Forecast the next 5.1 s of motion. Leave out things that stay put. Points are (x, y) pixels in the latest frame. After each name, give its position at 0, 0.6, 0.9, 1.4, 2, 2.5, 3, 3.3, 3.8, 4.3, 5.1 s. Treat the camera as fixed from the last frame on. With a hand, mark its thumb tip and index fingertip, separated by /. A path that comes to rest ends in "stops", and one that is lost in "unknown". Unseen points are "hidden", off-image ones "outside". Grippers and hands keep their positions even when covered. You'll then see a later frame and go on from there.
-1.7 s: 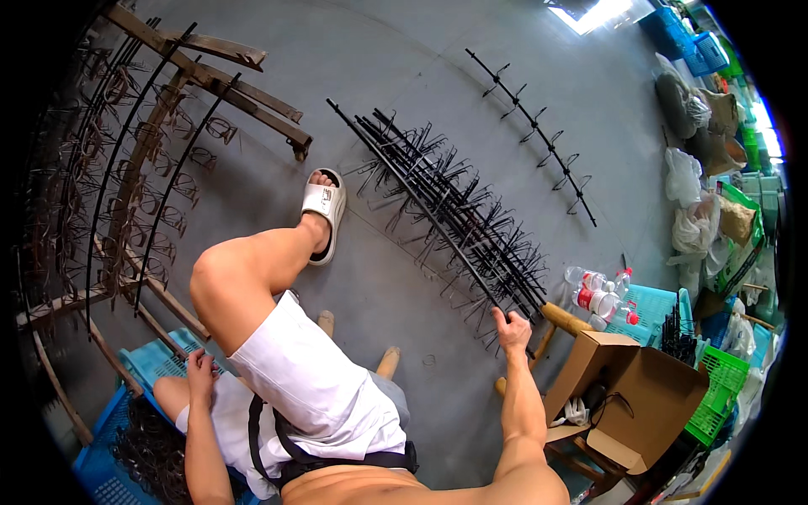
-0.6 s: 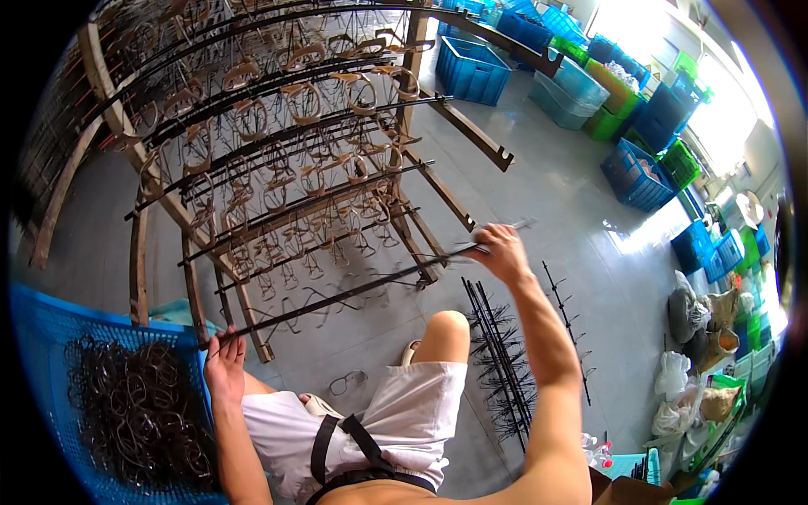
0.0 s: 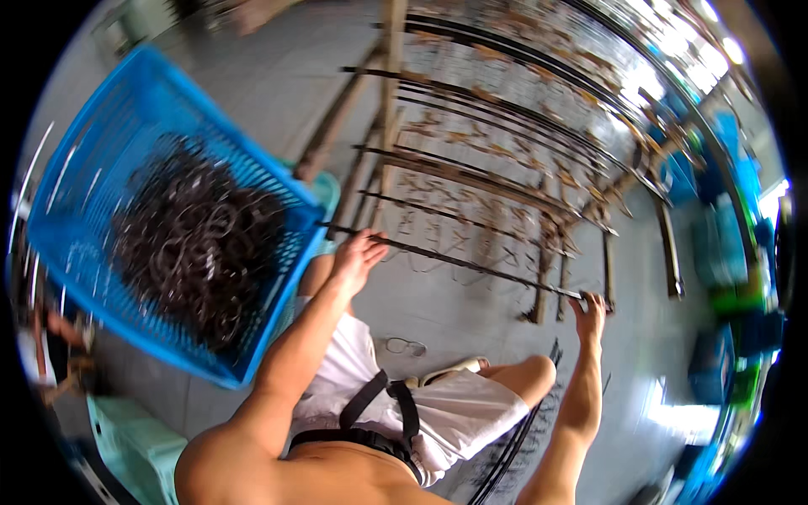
brown eyeglass frame: hidden hidden hidden (242, 313) (403, 318) (611, 314) (585, 296) stops
left hand: (364, 230)/(373, 233) (357, 234)/(365, 238) (323, 259)/(316, 255) (242, 303)/(244, 300) (295, 314)/(297, 314) (241, 290)/(237, 272) (234, 265)/(238, 259) (246, 275)/(249, 272) (248, 289)/(242, 284) (251, 290)/(245, 284) (255, 289)/(252, 284)
right hand: (572, 302)/(583, 294) (569, 300)/(582, 286) (572, 305)/(591, 291) (402, 355)/(406, 342) (440, 332)/(439, 326) (613, 328)/(612, 323) (593, 310)/(592, 302) (592, 310)/(591, 302) (590, 307)/(590, 298) (579, 309)/(582, 300) (592, 303)/(591, 296)

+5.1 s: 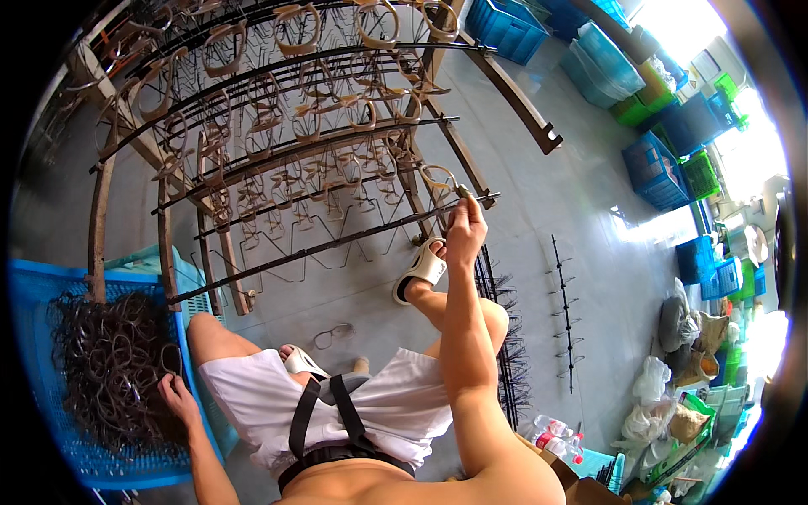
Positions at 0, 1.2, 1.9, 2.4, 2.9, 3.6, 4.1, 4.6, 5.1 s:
brown eyeglass frame: (170, 369) (159, 350) (266, 368) (267, 345) (316, 368) (408, 203) (401, 207) (396, 210) (384, 217)
brown eyeglass frame: hidden hidden (265, 386) (261, 368) (255, 352) (316, 395) (300, 401) (295, 398) (318, 347)
left hand: (174, 379)/(170, 377) (161, 362)/(159, 360) (273, 384)/(273, 378) (286, 377)/(263, 355) (260, 368)/(265, 350) (333, 387)/(321, 362) (296, 382)/(305, 392) (301, 393)/(303, 400) (304, 372)/(315, 364)
right hand: (461, 200)/(457, 192) (458, 202)/(457, 191) (278, 367)/(271, 356) (307, 328)/(306, 346) (325, 345)/(317, 359) (420, 218)/(421, 211) (419, 218)/(407, 219) (416, 222)/(410, 211) (402, 231)/(401, 218)

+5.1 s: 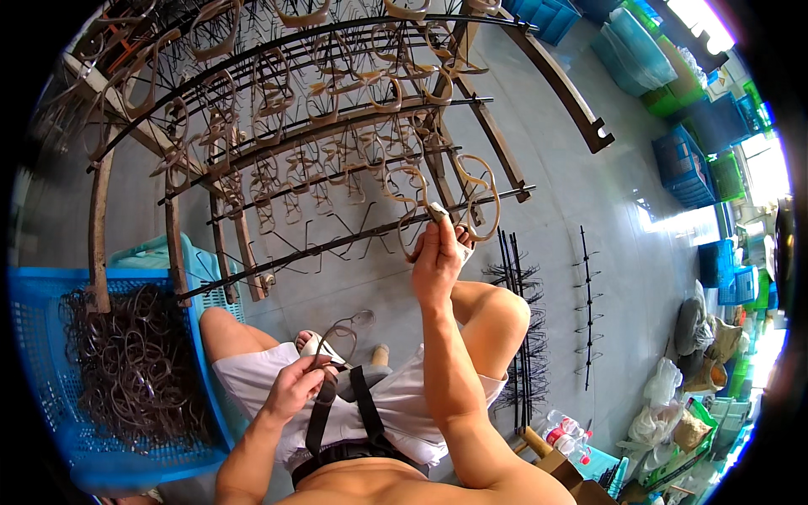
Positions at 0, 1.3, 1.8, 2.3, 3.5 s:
brown eyeglass frame: (336, 346) (376, 218) (373, 217) (366, 216) (354, 230)
left hand: (320, 372)/(332, 363) (188, 346)/(184, 345) (148, 369)/(159, 372) (181, 355)/(174, 354) (171, 358)/(173, 354)
right hand: (431, 226)/(431, 211) (396, 231)/(394, 220) (397, 233)/(386, 232) (392, 233)/(384, 227) (372, 248)/(372, 233)

